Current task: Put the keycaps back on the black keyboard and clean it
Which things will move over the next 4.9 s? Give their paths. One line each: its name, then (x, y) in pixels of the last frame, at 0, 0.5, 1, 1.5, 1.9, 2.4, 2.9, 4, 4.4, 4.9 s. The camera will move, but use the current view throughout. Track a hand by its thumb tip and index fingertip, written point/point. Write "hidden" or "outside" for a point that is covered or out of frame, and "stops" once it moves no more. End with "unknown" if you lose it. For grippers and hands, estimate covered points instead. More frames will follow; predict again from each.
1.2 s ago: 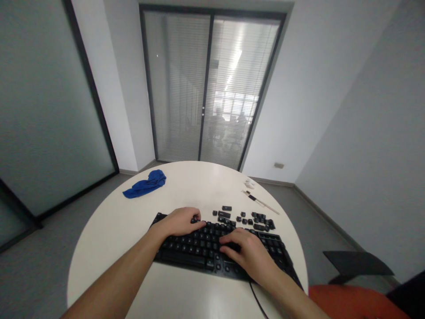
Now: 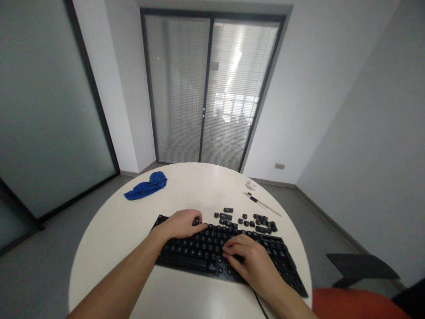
wide black keycap: (228, 210) (228, 210) (228, 210) (228, 210) (228, 210) (228, 210) (227, 209) (234, 251) stops
right hand: (227, 254)/(222, 256) (228, 251)/(226, 251) (225, 254)/(225, 259) (226, 253)/(221, 261) (227, 253)/(223, 260) (231, 217)/(227, 217) (230, 210)/(228, 210) (239, 256)/(229, 251) stops

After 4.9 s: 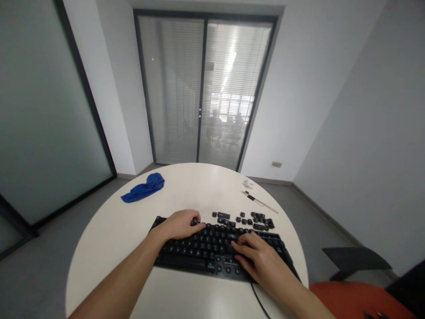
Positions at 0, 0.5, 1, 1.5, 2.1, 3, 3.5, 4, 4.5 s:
small black keycap: (214, 214) (214, 214) (214, 214) (214, 214) (214, 214) (213, 213) (218, 256) stops
right hand: (238, 254)/(228, 249) (238, 254)/(232, 252) (239, 253)/(233, 256) (235, 251)/(233, 263) (235, 242)/(229, 245) (216, 214)/(211, 210) (223, 260)/(216, 256) (223, 260)/(214, 264) (220, 254)/(224, 269)

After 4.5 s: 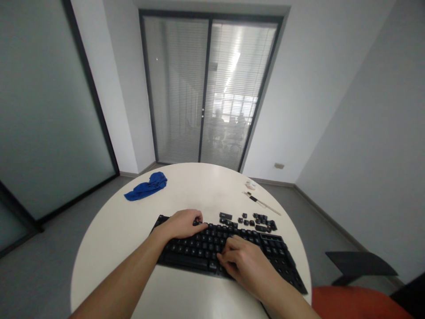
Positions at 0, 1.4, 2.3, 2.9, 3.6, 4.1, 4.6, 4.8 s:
long black keycap: (226, 216) (225, 212) (239, 255) (235, 256) stops
right hand: (222, 255)/(226, 269) (230, 213)/(224, 211) (243, 261)/(239, 254) (239, 264)/(230, 261) (240, 263)/(229, 262) (241, 263)/(233, 270) (243, 262)/(235, 272) (243, 263)/(236, 272)

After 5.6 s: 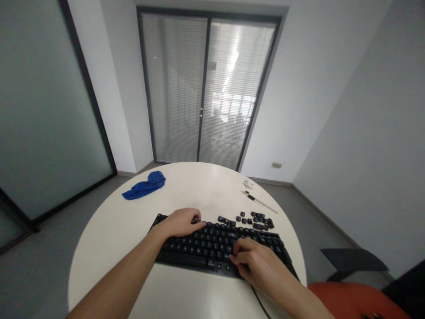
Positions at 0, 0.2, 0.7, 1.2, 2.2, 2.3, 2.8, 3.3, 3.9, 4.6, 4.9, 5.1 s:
small black keycap: (220, 219) (220, 219) (220, 219) (218, 214) (219, 267) (219, 266) (219, 266) (219, 266) (220, 266) hidden hidden hidden
small black keycap: (226, 222) (226, 222) (226, 222) (226, 222) (226, 222) (226, 222) (226, 222) (226, 222) (226, 222) (220, 213) (228, 236) (230, 262)
right hand: (236, 259)/(234, 271) (237, 259)/(235, 272) (229, 218)/(225, 219) (220, 216)/(215, 214) (223, 273)/(216, 267) (223, 271)/(215, 269) (222, 262)/(222, 277) (221, 265)/(221, 279) (233, 221)/(229, 218) (223, 214)/(220, 212) (233, 241)/(225, 236) (235, 266)/(227, 260)

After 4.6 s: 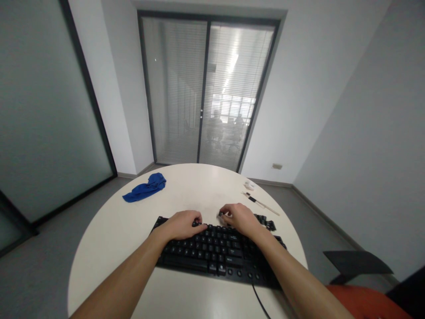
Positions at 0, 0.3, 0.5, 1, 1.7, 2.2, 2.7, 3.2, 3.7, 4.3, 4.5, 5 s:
small black keycap: (221, 215) (230, 239) (232, 266) (231, 269) (230, 270) (232, 271) (231, 270) hidden hidden hidden hidden hidden
small black keycap: (233, 225) (233, 225) (233, 225) (233, 225) (233, 225) (233, 225) (233, 225) (227, 221) (240, 241) (246, 273) stops
right hand: (224, 217)/(221, 214) (235, 244)/(227, 239) (237, 270)/(229, 264) (238, 276)/(229, 274) (234, 269)/(229, 278) (240, 274)/(239, 288) (234, 222)/(230, 220) (231, 223)/(228, 221) (239, 244)/(235, 240) (245, 278)/(236, 277) (247, 277)/(237, 275) (247, 275)/(240, 271)

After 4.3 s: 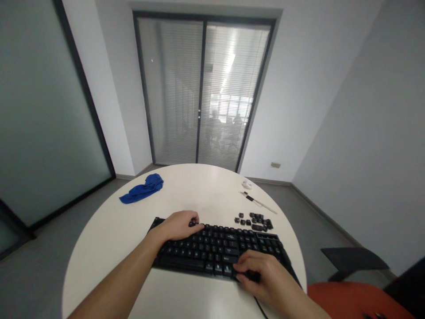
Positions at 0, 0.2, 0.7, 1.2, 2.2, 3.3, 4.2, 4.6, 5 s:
black keyboard: (217, 252) (217, 252) (217, 252) (217, 252) (217, 252) (162, 234) (173, 213) stops
left hand: (203, 225)/(198, 225) (203, 226)/(198, 226) (203, 226)/(198, 225) (203, 226)/(198, 225) (203, 226)/(197, 226) (188, 216)/(185, 215) (193, 207)/(189, 197) stops
right hand: (241, 277)/(232, 275) (243, 276)/(234, 274) (243, 274)/(236, 270) (244, 274)/(235, 273) (241, 269)/(241, 286) (193, 257)/(183, 251) (242, 209)/(241, 209) (244, 214)/(240, 218) (242, 214)/(235, 212)

